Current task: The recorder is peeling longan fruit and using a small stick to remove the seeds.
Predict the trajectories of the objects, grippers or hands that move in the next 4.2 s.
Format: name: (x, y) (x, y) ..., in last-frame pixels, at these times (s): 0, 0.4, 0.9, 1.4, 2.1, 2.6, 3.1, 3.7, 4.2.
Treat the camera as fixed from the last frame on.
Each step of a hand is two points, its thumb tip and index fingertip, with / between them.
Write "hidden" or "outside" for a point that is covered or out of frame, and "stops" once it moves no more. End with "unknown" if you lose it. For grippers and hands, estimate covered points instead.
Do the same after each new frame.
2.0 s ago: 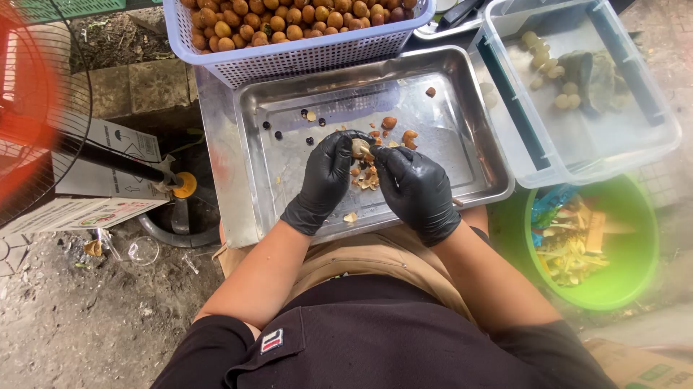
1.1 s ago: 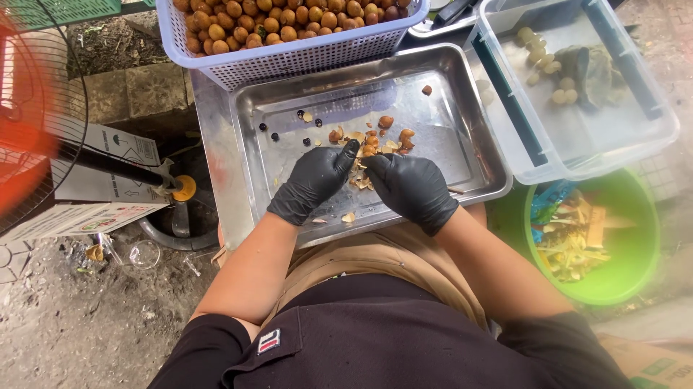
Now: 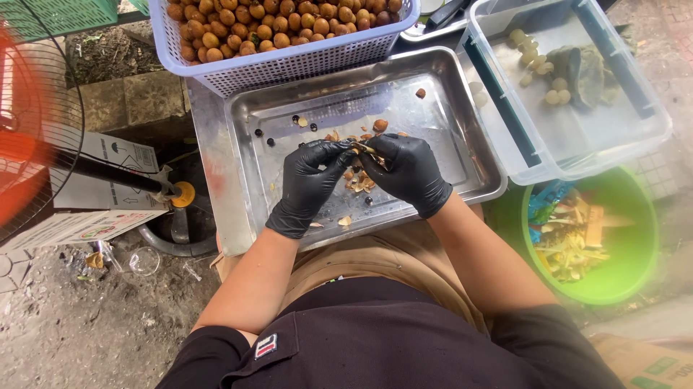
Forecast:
small wooden stick: (375, 157) (378, 137) (370, 149) (397, 159) (432, 171) (405, 182) (383, 158) (413, 178) (408, 174)
longan fruit: (351, 149) (343, 141) (354, 148) (402, 131) (573, 114) stops
left hand: (350, 156)/(351, 147) (326, 141)/(333, 136) (338, 144)/(342, 140) (353, 150)/(355, 151) (251, 2)/outside (266, 32)/outside (274, 18)/outside (329, 145)/(348, 138) (337, 155)/(352, 147)
right hand: (362, 158)/(361, 144) (363, 146)/(358, 144) (361, 156)/(359, 137) (408, 132)/(413, 118) (443, 124)/(418, 114) (409, 147)/(383, 140) (387, 172)/(376, 147) (371, 174)/(352, 134) (371, 171)/(348, 140)

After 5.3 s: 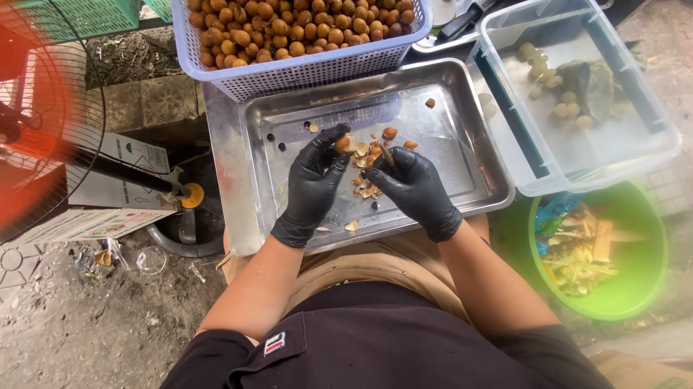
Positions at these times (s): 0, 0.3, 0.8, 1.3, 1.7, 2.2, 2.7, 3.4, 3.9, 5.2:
small wooden stick: (389, 159) (372, 166) (374, 167) (403, 191) (405, 190) (401, 192) (372, 175) (383, 157) (397, 159) (390, 143)
longan fruit: (342, 143) (341, 139) (351, 150) (350, 163) (347, 169) (338, 185) (352, 171) (365, 151) (373, 151) (358, 147)
left hand: (350, 161)/(344, 132) (336, 152)/(334, 127) (349, 162)/(345, 136) (343, 152)/(352, 152) (350, 152)/(348, 176) (350, 159)/(340, 185) (348, 146)/(354, 177) (357, 155)/(359, 143) (359, 152)/(359, 138) (343, 152)/(348, 136)
right hand: (371, 176)/(374, 172) (372, 178)/(371, 165) (373, 169)/(369, 156) (369, 180)/(364, 163) (369, 180)/(364, 167) (363, 191)/(357, 179) (365, 178)/(358, 176) (370, 159)/(369, 145) (382, 138)/(379, 132) (361, 157)/(365, 136)

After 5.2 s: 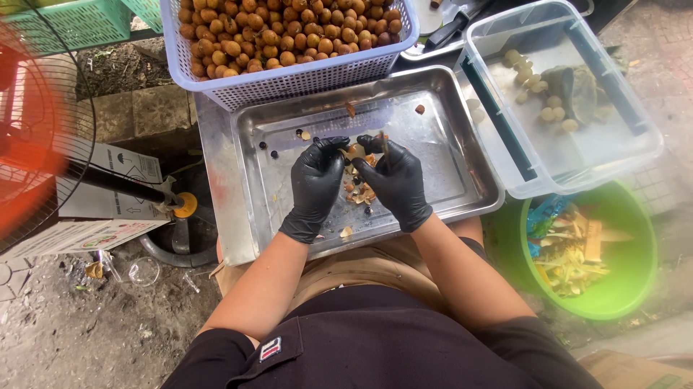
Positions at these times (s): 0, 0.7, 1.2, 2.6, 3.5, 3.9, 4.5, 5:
small wooden stick: (384, 148) (392, 157) (408, 164) hidden (405, 175) (386, 166) (362, 154) (364, 160)
longan fruit: (353, 152) (360, 164) (380, 140) (534, 135) stops
longan fruit: hidden hidden hidden (337, 133) (341, 145) (340, 153) (343, 138) (344, 146)
left hand: (339, 157)/(344, 141) (353, 161)/(358, 155) (348, 157)/(353, 153) (340, 147)/(339, 116) (343, 156)/(343, 137) (338, 157)/(342, 145) (341, 156)/(338, 126) (346, 161)/(341, 134)
right hand: (356, 162)/(360, 141) (366, 172)/(365, 152) (389, 149)/(395, 131) (379, 168)/(364, 131) (368, 163)/(350, 136) (385, 150)/(378, 125) (370, 167)/(365, 155) (367, 166)/(362, 151)

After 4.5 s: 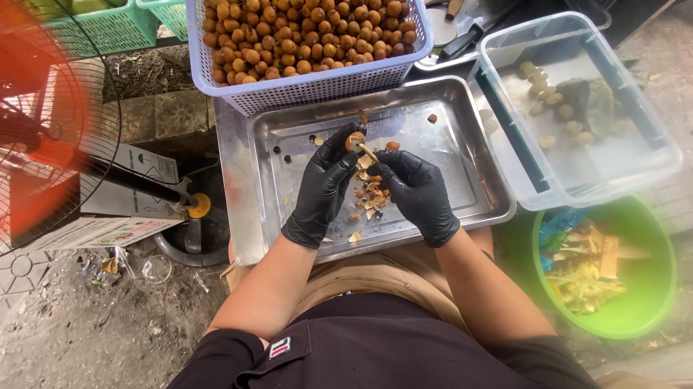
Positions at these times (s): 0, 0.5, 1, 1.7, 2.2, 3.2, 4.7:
small wooden stick: (374, 158) (375, 164) (411, 187) (414, 187) (408, 194) (375, 180) (376, 173)
longan fruit: (355, 142) (356, 150) (356, 153) (351, 170) (356, 177) (353, 171) (364, 164)
left hand: (353, 160)/(350, 130) (357, 164)/(354, 138) (358, 156)/(358, 146) (353, 141)/(354, 186) (359, 153)/(345, 190) (350, 147)/(347, 181) (358, 159)/(359, 153)
right hand: (380, 170)/(376, 159) (377, 170)/(374, 155) (378, 170)/(376, 157) (377, 182)/(369, 166) (372, 183)/(367, 170) (384, 177)/(377, 184) (368, 171)/(366, 156)

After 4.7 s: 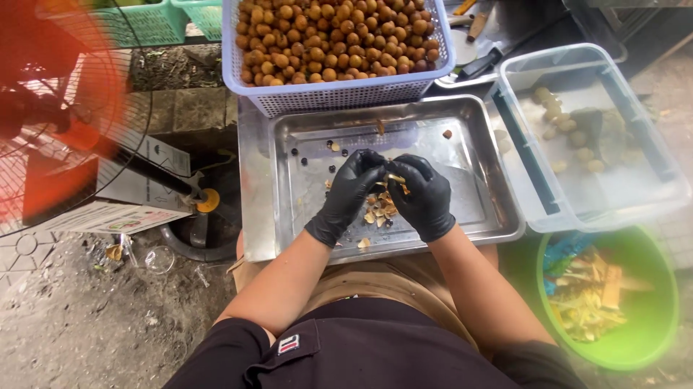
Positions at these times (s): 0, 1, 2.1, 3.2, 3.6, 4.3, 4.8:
small wooden stick: (398, 182) (407, 176) (408, 168) (471, 187) (450, 196) (452, 189) (454, 181)
longan fruit: (386, 173) (386, 163) (400, 179) hidden hidden hidden hidden
longan fruit: hidden hidden hidden hidden hidden (383, 142) (385, 157)
left hand: (380, 168)/(381, 162) (380, 162)/(383, 145) (387, 179)/(389, 152) (378, 50)/(377, 26) (362, 16)/(364, 9) (375, 137)/(389, 127) (378, 157)/(393, 148)
right hand: (390, 179)/(390, 165) (391, 183)/(394, 158) (394, 181)/(399, 172) (497, 151)/(478, 144) (441, 171)/(435, 147) (416, 171)/(409, 145) (404, 182)/(393, 151)

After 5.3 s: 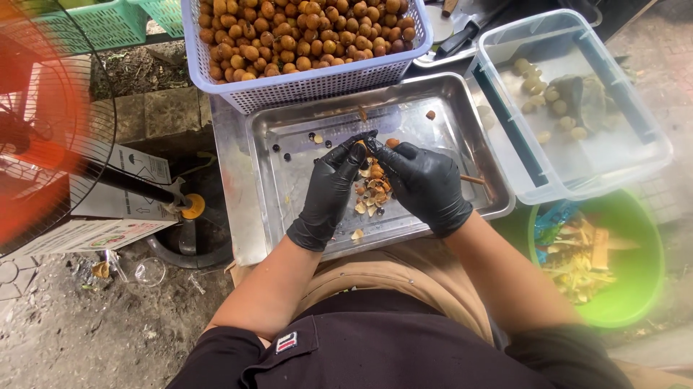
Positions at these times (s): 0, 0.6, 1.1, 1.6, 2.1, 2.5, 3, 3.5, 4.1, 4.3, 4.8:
small wooden stick: (431, 169) (397, 156) (384, 158) (401, 179) (387, 164) (375, 166) (402, 182) (409, 184) (396, 177) (371, 176) (390, 150)
longan fruit: (361, 146) (364, 149) (362, 152) (370, 163) (347, 150) (347, 147) (351, 155) (353, 161) (358, 164) (352, 168) (352, 154)
left hand: (362, 152)/(372, 137) (359, 150)/(367, 132) (368, 165)/(360, 141) (370, 173)/(375, 151) (340, 147)/(350, 148) (338, 146)/(351, 136) (345, 151)/(357, 149) (346, 137)/(356, 159) (359, 155)/(345, 166) (348, 146)/(349, 181) (357, 159)/(356, 146)
right hand: (388, 167)/(370, 143) (392, 166)/(392, 140) (380, 170)/(379, 159) (385, 156)/(377, 152) (387, 172)/(393, 156) (375, 177)/(369, 158) (372, 174)/(366, 165) (378, 175)/(366, 160) (374, 178)/(368, 167) (373, 177)/(365, 171) (384, 163)/(386, 146)

